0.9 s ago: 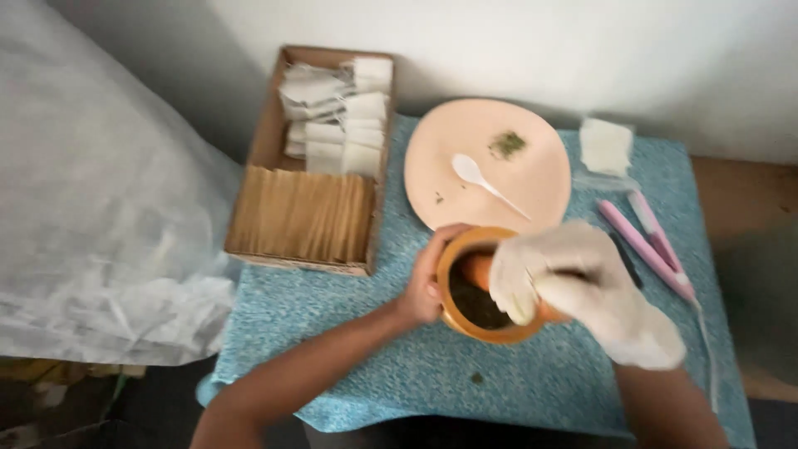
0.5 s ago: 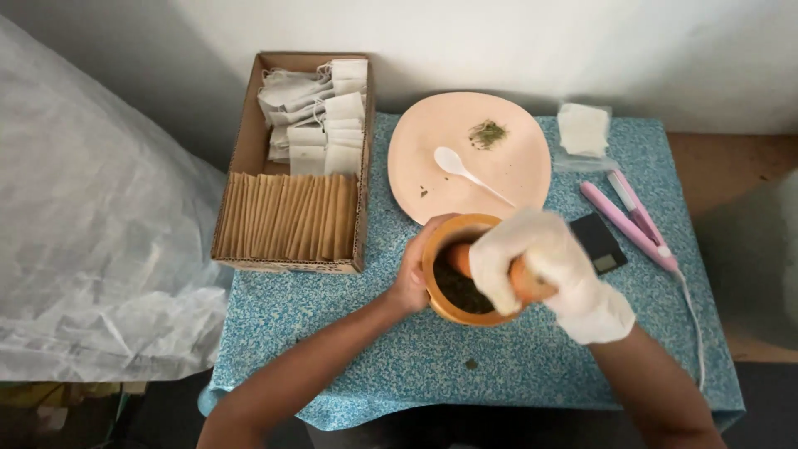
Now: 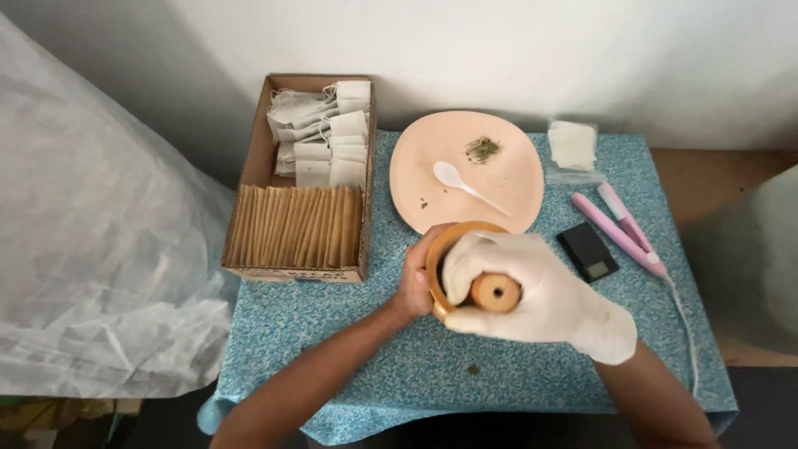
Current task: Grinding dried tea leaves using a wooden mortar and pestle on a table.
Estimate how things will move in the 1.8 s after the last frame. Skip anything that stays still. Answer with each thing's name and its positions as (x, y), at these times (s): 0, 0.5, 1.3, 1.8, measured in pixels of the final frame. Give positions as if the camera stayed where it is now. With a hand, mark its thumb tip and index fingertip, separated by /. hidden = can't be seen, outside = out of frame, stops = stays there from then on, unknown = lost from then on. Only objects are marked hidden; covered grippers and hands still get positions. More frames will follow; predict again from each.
wooden pestle: (486, 284) (504, 262) (533, 270) (507, 275)
left hand: (416, 272)/(468, 222) (415, 275)/(470, 218) (424, 266)/(467, 220) (482, 347)/(449, 237)
right hand: (439, 314)/(451, 296) (469, 278)/(487, 283) (553, 239)/(540, 253) (533, 221)/(527, 261)

